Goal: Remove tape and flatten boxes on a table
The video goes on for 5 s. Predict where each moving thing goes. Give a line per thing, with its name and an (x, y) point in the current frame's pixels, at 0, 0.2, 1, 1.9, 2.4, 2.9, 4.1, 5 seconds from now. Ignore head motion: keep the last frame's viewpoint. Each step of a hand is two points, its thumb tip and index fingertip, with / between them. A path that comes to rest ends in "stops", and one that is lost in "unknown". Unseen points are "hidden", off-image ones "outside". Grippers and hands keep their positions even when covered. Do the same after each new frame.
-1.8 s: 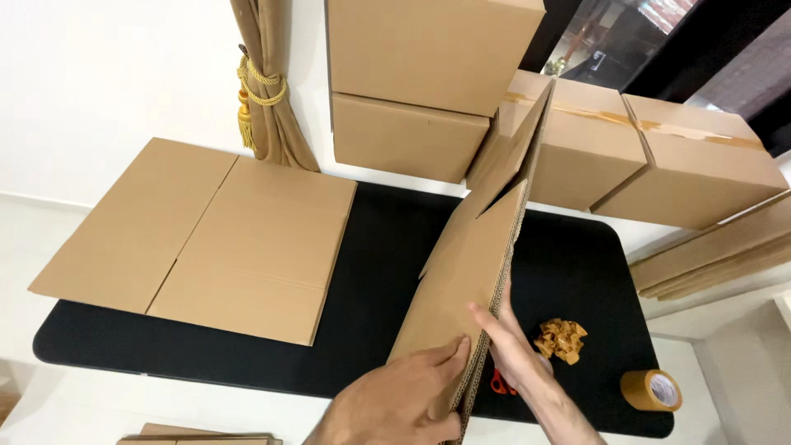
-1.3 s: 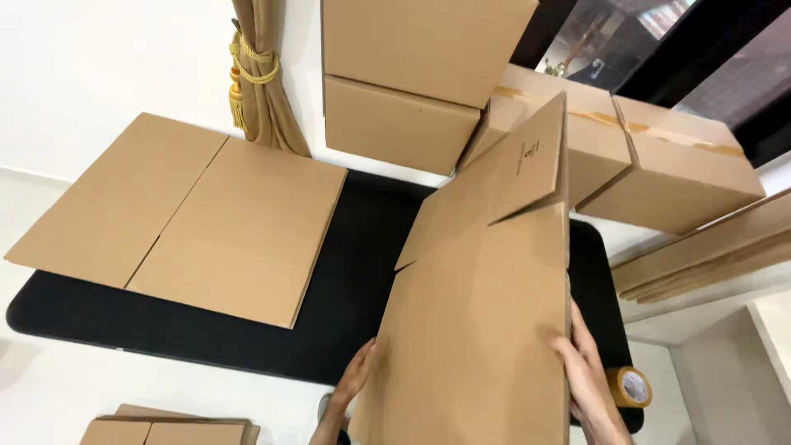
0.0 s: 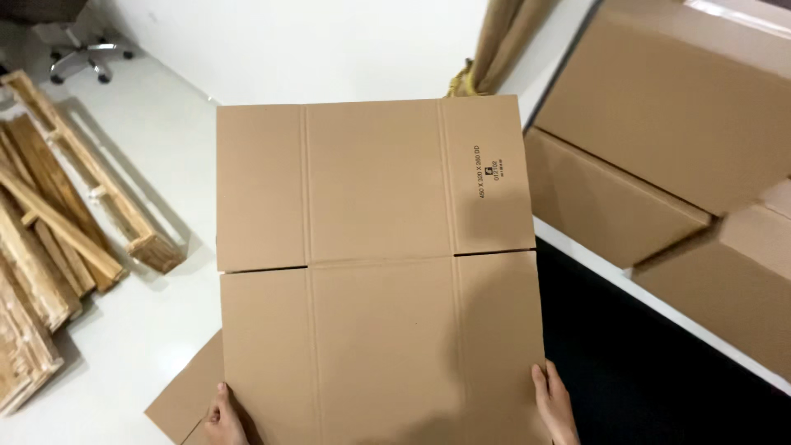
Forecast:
cardboard box with printed label: (381, 266) (304, 189) (306, 123) (354, 119) (431, 186) stops
taped cardboard box: (680, 99) (680, 99) (680, 99) (680, 99) (680, 99) (680, 99) (659, 106) (676, 156)
left hand: (222, 384)/(226, 420) (214, 378)/(220, 409) (320, 338)/(316, 343) (350, 307)/(342, 322) unknown
right hand: (535, 365)/(547, 360) (483, 312)/(490, 297) (429, 233)/(437, 210) (446, 266)/(455, 251) unknown

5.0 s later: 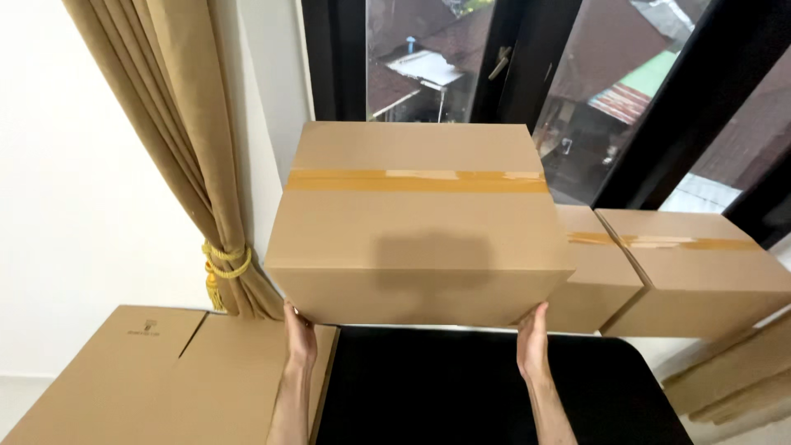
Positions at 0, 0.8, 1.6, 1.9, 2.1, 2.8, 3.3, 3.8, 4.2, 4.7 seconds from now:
taped cardboard box: (418, 229) (413, 415) (425, 419) (433, 426) (434, 432) (428, 442) (422, 433) outside (423, 413) (414, 405)
left hand: (291, 301)/(299, 291) outside outside outside outside outside outside outside outside outside
right hand: (546, 307)/(532, 288) outside outside outside/(508, 440) outside outside outside outside outside outside

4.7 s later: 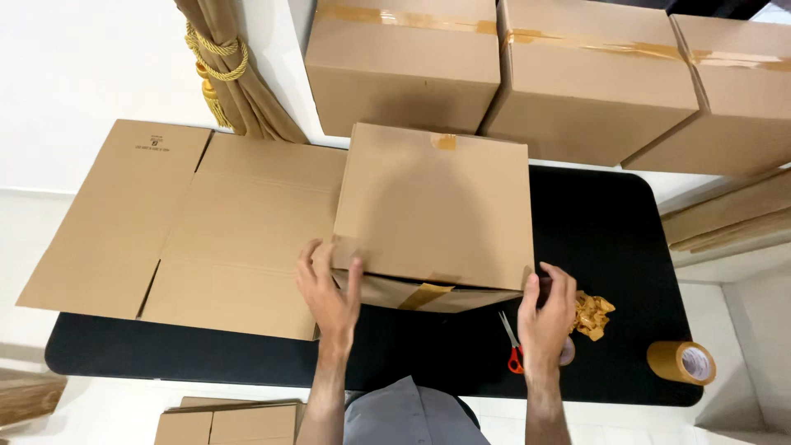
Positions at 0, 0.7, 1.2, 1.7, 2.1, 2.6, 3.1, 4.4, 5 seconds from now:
taped cardboard box: (435, 213) (436, 203) (439, 203) (439, 201) (437, 199) (440, 199) (439, 201) (433, 268) (423, 254)
strip of brown packing tape: (426, 295) (430, 297) (434, 302) (438, 301) (435, 298) (442, 305) (458, 304) (435, 266) (429, 253)
left hand: (355, 256)/(335, 247) (419, 275)/(418, 255) (438, 284)/(416, 262) (442, 281)/(422, 259) (443, 271)/(421, 257) (446, 281)/(428, 254) (419, 296)/(401, 275) (390, 238)/(354, 217) (420, 267)/(410, 242)
right hand: (531, 277)/(531, 273) (440, 296)/(435, 294) (438, 305)/(436, 307) (443, 299)/(444, 303) (447, 303)/(441, 306) (452, 324)/(447, 322) (479, 303)/(483, 306) (465, 232)/(483, 241) (455, 219)/(447, 212)

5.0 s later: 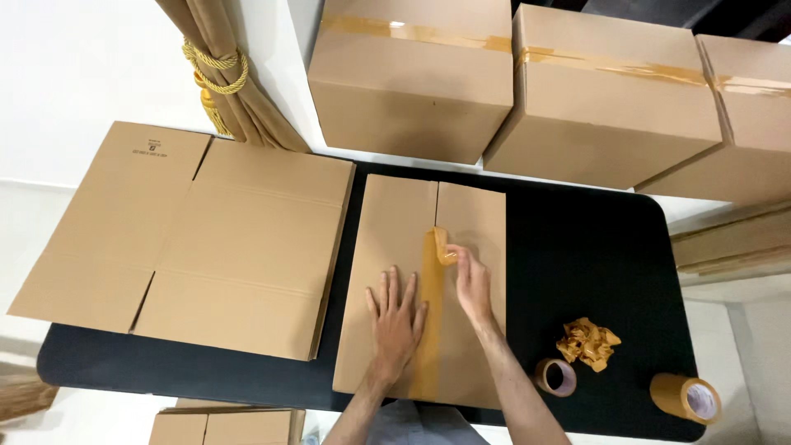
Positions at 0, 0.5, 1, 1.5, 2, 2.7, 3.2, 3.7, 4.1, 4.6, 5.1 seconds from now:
strip of brown packing tape: (433, 284) (429, 291) (430, 294) (430, 305) (429, 313) (428, 311) (428, 316) (425, 326) (424, 328) (422, 346) (424, 343)
left hand: (424, 301)/(413, 273) (425, 304)/(413, 274) (426, 302)/(413, 274) (421, 302)/(410, 276) (421, 305)/(412, 277) (419, 305)/(409, 277) (420, 308)/(410, 279) (417, 308)/(410, 280) (405, 307)/(409, 280) (393, 306)/(403, 280) (393, 305)/(400, 286)
right hand: (462, 251)/(453, 242) (435, 242)/(435, 232) (421, 271)/(430, 254) (433, 265)/(428, 251) (434, 276)/(427, 269) (432, 273)/(431, 268) (419, 302)/(428, 268) (427, 296)/(426, 287) (432, 300)/(428, 296) (407, 342)/(421, 330) (420, 338)/(442, 313)

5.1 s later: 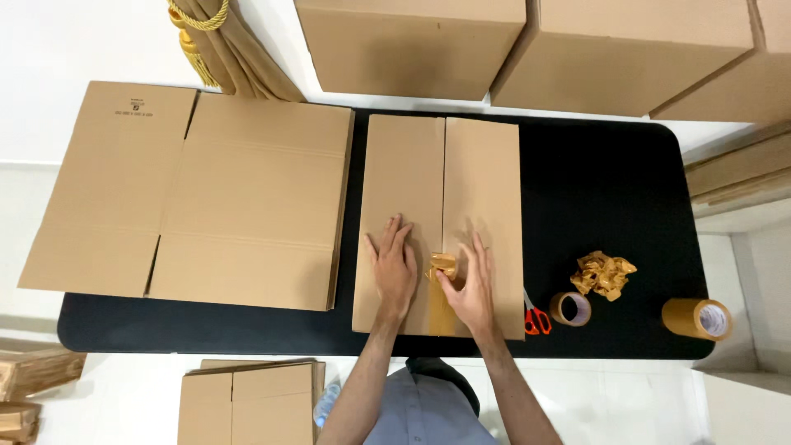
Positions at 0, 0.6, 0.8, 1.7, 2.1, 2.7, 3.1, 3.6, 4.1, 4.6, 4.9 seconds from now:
taped cardboard box: (441, 222) (442, 222) (444, 222) (441, 221) (443, 220) (443, 217) (448, 214) (489, 213) (470, 207) (451, 216) (445, 216)
strip of brown packing tape: (442, 278) (445, 297) (443, 299) (436, 320) (440, 324) (431, 344) (444, 352) (614, 312) (638, 256) (619, 258) (595, 231)
crumpled ball of brown tape: (602, 274) (602, 274) (602, 274) (602, 274) (602, 274) (602, 274) (602, 274) (602, 274) (607, 265) (591, 248) (572, 233)
left hand: (407, 244)/(413, 225) (416, 257)/(420, 241) (420, 278)/(421, 252) (408, 293)/(414, 275) (409, 287)/(412, 269) (409, 284)/(411, 267) (410, 290)/(414, 272) (547, 325)/(554, 321) (513, 298)/(527, 291) (445, 289)/(429, 257) (437, 296)/(418, 256)
right hand: (438, 274)/(459, 247) (438, 295)/(442, 289) (438, 307)/(442, 296) (431, 336)/(438, 321) (430, 327)/(445, 295) (426, 350)/(430, 343) (470, 353)/(466, 346) (633, 326)/(625, 318) (611, 268)/(633, 255) (615, 268)/(613, 265) (594, 249)/(594, 244)

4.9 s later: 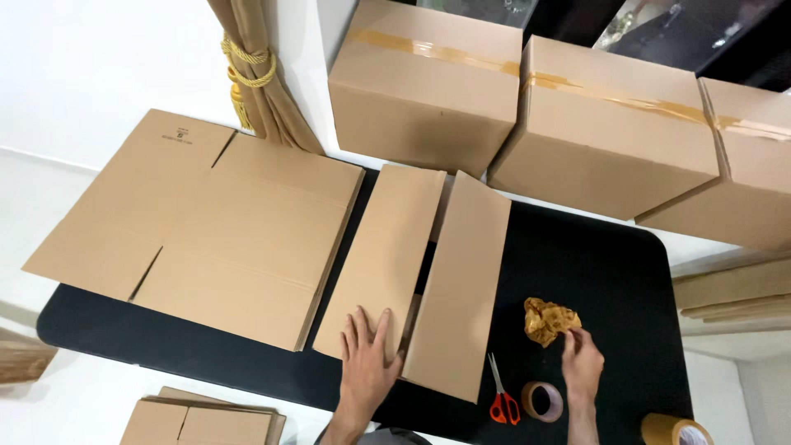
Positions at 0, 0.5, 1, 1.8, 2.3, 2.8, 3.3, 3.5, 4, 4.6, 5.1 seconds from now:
taped cardboard box: (420, 278) (421, 277) (429, 277) (424, 274) (422, 266) (433, 252) (435, 262) (435, 265) (431, 267) (428, 261) (432, 259)
left hand: (400, 355)/(388, 312) (402, 368)/(391, 319) (328, 325)/(335, 315) (412, 265)/(418, 262) (417, 290)/(412, 295) (416, 290)/(414, 291) (393, 286)/(389, 284) (392, 289)/(387, 284) (358, 369)/(366, 360) (305, 347)/(321, 333) (313, 351)/(330, 341)
right hand: (566, 339)/(567, 334) (411, 373)/(444, 339) (515, 402)/(494, 411) (433, 263)/(426, 257) (441, 248)/(438, 242) (466, 172)/(466, 159) (430, 298)/(434, 304) (431, 310)/(438, 306) (429, 387)/(439, 383) (475, 402)/(486, 377) (456, 390)/(465, 371)

